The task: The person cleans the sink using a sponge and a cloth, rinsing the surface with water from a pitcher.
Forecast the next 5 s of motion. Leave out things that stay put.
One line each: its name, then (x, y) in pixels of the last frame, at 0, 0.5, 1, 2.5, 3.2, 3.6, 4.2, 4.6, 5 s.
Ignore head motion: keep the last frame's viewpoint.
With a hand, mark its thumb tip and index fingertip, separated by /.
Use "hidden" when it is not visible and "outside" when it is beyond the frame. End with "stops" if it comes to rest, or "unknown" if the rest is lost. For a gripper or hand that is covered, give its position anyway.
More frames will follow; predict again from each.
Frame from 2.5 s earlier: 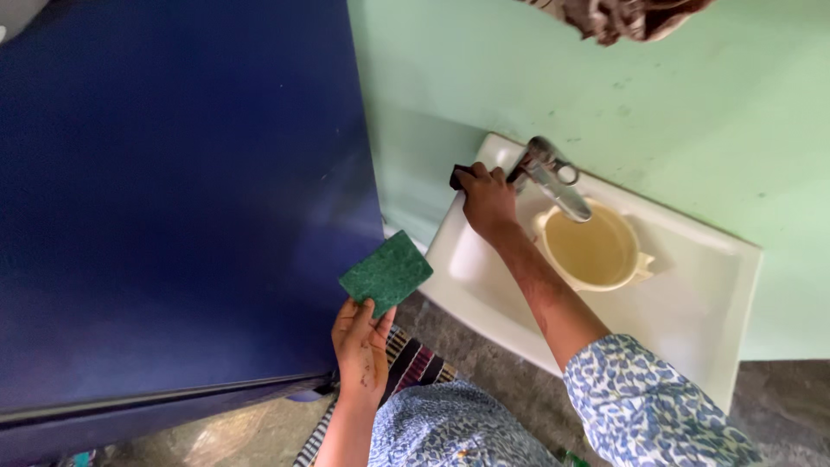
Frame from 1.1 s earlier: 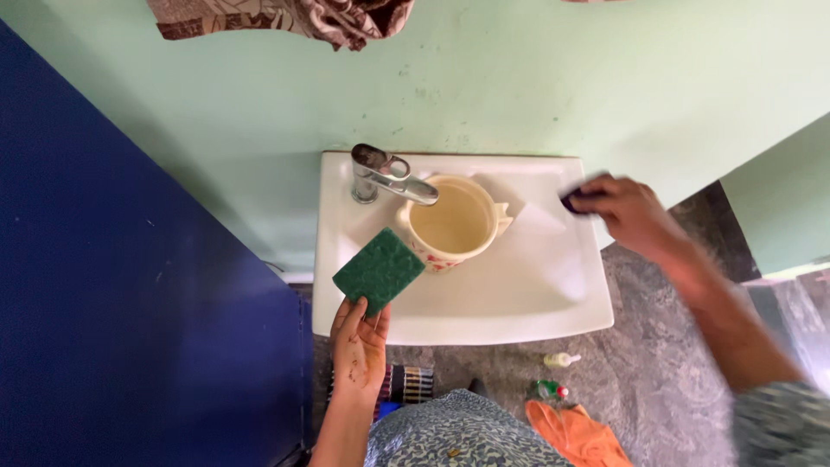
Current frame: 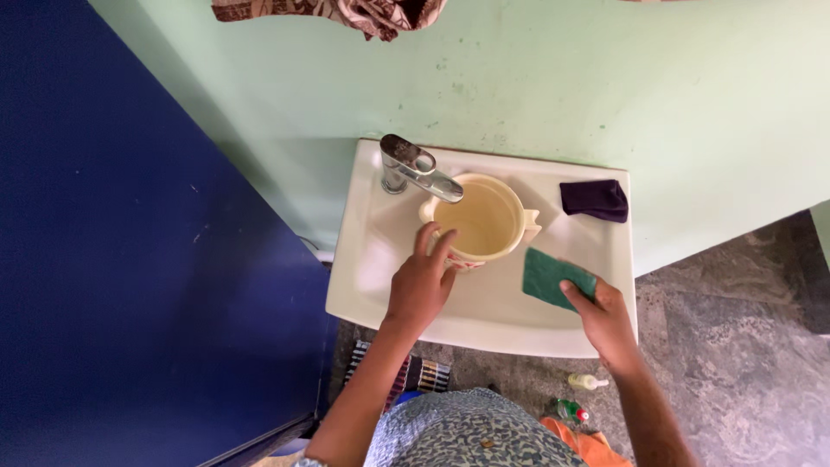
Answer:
green scouring sponge: (558, 279) (562, 290) (510, 311) hidden (432, 199) (412, 195) (434, 205) (404, 189) (404, 179)
cream plastic pitcher with red flowers: (476, 221) (476, 247) (420, 254) (281, 276) (310, 277) (326, 263) (337, 279) (323, 281) (317, 258)
left hand: (452, 273)/(450, 235) (446, 286)/(445, 276) (424, 226)/(401, 230) (241, 328)/(223, 325) (277, 332)/(256, 323) (298, 322)/(275, 310) (315, 351)/(287, 328) (313, 341)/(281, 329) (318, 321)/(285, 312)
right hand: (563, 286)/(558, 277) (570, 300)/(559, 273) (514, 314)/(521, 320) (430, 186)/(425, 158) (414, 196)/(427, 194) (397, 212)/(422, 168) (416, 198)/(428, 194) (419, 193)/(411, 169) (412, 186)/(415, 173)

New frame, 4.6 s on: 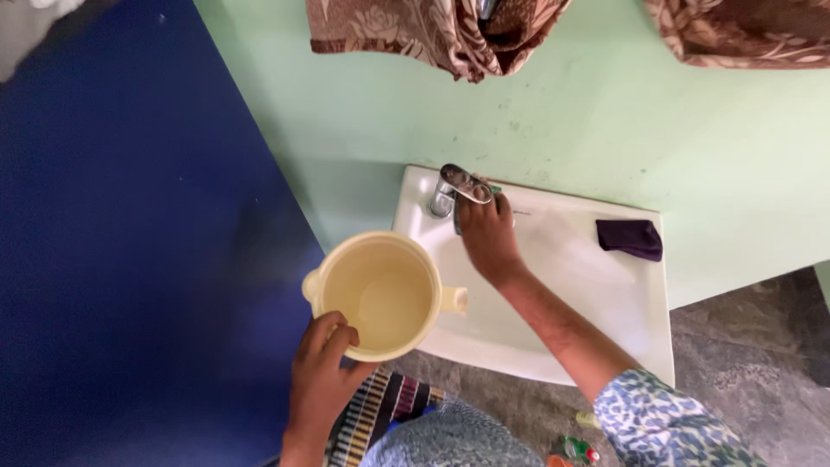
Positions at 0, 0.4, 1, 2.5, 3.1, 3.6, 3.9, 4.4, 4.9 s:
green scouring sponge: (464, 213) (463, 204) (474, 223) hidden (447, 177) (493, 200) (492, 211) stops
cream plastic pitcher with red flowers: (379, 296) (382, 277) (387, 268) (381, 271) (381, 273) (417, 294) (476, 299) (528, 289) (394, 290)
left hand: (378, 354)/(351, 340) (387, 335)/(359, 324) (405, 326)/(375, 315) (399, 330)/(367, 322) (396, 334)/(367, 317) (415, 360)/(385, 344) (463, 368)/(433, 346) (506, 359)/(480, 322) (396, 354)/(361, 341)
right hand: (476, 217)/(471, 194) (467, 210)/(471, 198) (488, 229)/(483, 190) (430, 172)/(454, 155) (432, 174)/(463, 176) (501, 182)/(504, 178) (510, 197)/(507, 177) (581, 200)/(564, 216) (489, 202)/(487, 188)

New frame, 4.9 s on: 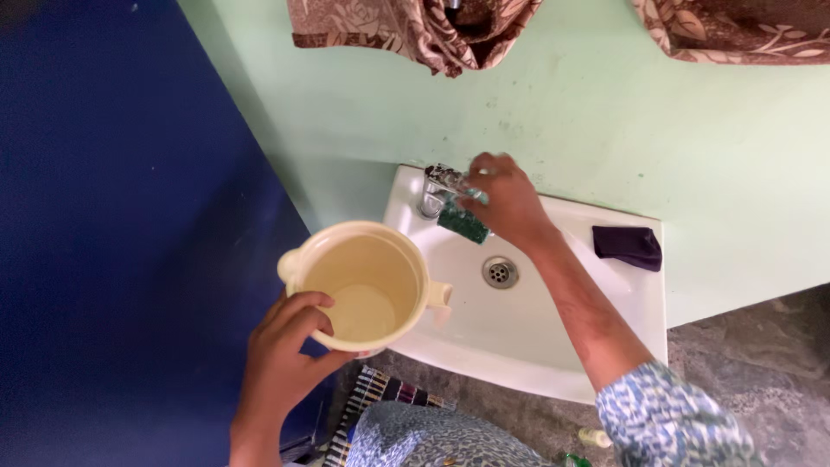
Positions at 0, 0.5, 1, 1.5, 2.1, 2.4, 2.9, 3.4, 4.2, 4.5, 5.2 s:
dark purple folded cloth: (628, 246) (628, 246) (628, 246) (628, 246) (628, 246) (628, 246) (628, 246) (628, 246) (629, 249) (629, 250) (556, 239)
cream plastic pitcher with red flowers: (359, 287) (381, 293) (375, 293) (374, 296) (384, 294) (390, 284) (408, 281) (436, 283) (627, 269) (742, 253) (684, 238)
chrome faucet lever: (449, 178) (457, 175) (452, 170) (452, 170) (452, 170) (452, 170) (447, 176) (463, 188) stops
left hand: (358, 349)/(323, 335) (376, 355)/(340, 339) (371, 356)/(335, 340) (367, 360)/(330, 345) (372, 353)/(343, 339) (387, 348)/(351, 331) (400, 344)/(369, 327) (428, 351)/(394, 328) (592, 282)/(574, 214) (613, 264)/(631, 237) (569, 247)/(567, 238)
right hand: (464, 204)/(463, 190) (477, 185)/(488, 182) (476, 246)/(464, 245) (456, 243)/(451, 250) (459, 231)/(459, 229) (503, 204)/(493, 205) (453, 173)/(477, 192) (560, 240)/(558, 236) (718, 297)/(701, 299) (817, 318)/(789, 317) (724, 287)/(724, 292)

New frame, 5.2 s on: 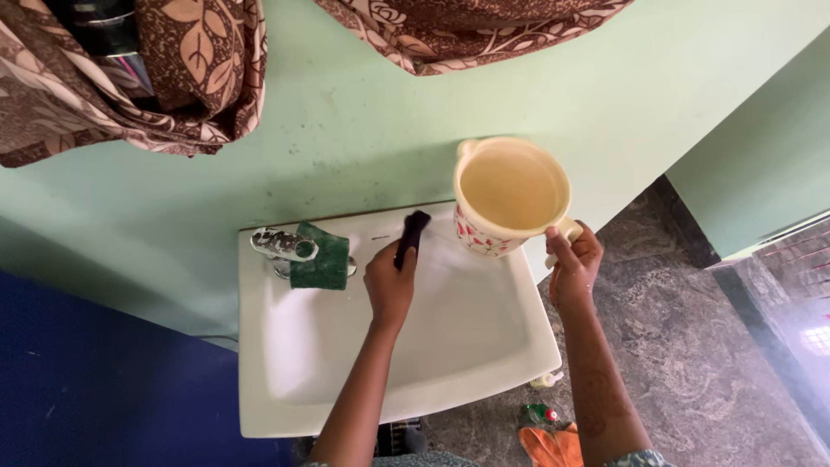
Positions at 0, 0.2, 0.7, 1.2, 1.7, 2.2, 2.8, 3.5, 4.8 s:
green scouring sponge: (320, 259) (320, 259) (320, 259) (320, 259) (317, 247) (329, 238) (324, 250) (327, 256) (358, 264)
dark purple folded cloth: (411, 236) (440, 198) (485, 211) stops
cream plastic pitcher with red flowers: (508, 196) (499, 201) (491, 203) stops
left hand: (412, 248)/(410, 239) (435, 223)/(429, 202) (455, 220)/(456, 190) (428, 273)/(427, 243) (361, 275)/(319, 237) (337, 254)/(319, 228) (344, 268)/(321, 241) (340, 289)/(311, 241) (372, 305)/(336, 250)
right hand: (550, 230)/(553, 233) (539, 235)/(542, 234) (539, 231)/(556, 213) (562, 229)/(590, 214) (393, 337)/(392, 324) (396, 335)/(388, 322) (395, 337)/(391, 327) (389, 339)/(389, 337) (378, 347)/(380, 304)

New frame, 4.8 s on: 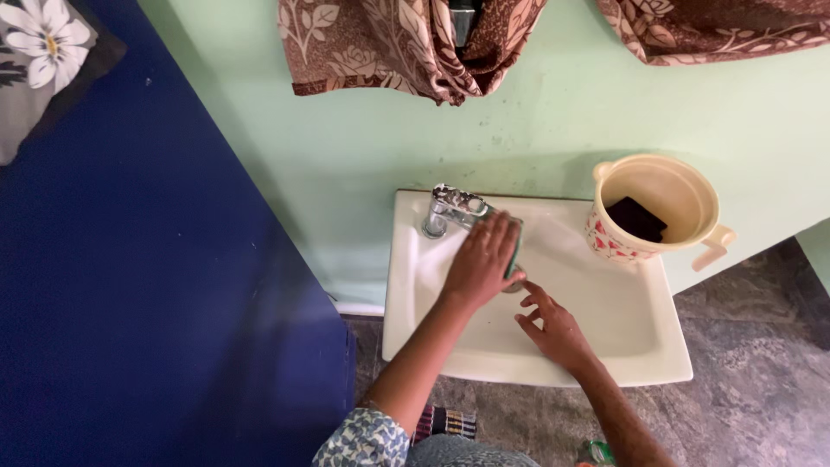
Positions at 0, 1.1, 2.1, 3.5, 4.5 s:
green scouring sponge: (506, 241) (465, 190) (437, 219) (435, 212) (429, 249)
left hand: (528, 277)/(513, 218) (512, 233)/(488, 184) (453, 227)/(435, 195) (462, 226)/(455, 206) (434, 266)/(422, 233)
right hand: (517, 318)/(524, 280) (519, 319)/(518, 298) (521, 314)/(519, 307) stops

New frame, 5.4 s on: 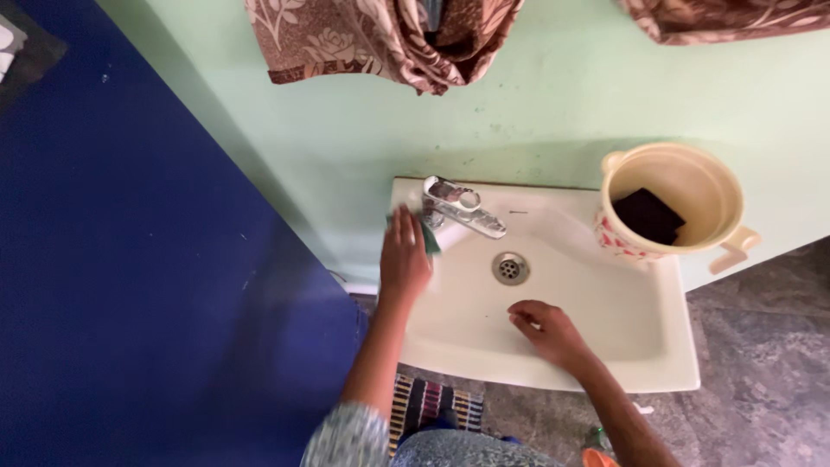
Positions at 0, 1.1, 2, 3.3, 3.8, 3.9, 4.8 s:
green scouring sponge: (421, 233) (394, 308) (382, 238) (390, 206) (436, 234) (465, 227) (397, 219)
left hand: (422, 249)/(411, 213) (372, 313)/(346, 285) (340, 323)/(347, 292) (383, 297)/(366, 272) (415, 295)/(387, 267) (415, 295)/(388, 268) (391, 312)/(367, 277)
right hand: (513, 317)/(511, 311) (406, 342)/(390, 313) (386, 287)/(363, 252) (371, 232)/(390, 191) (450, 240)/(431, 228) (457, 237)/(445, 211) (380, 256)/(379, 217)

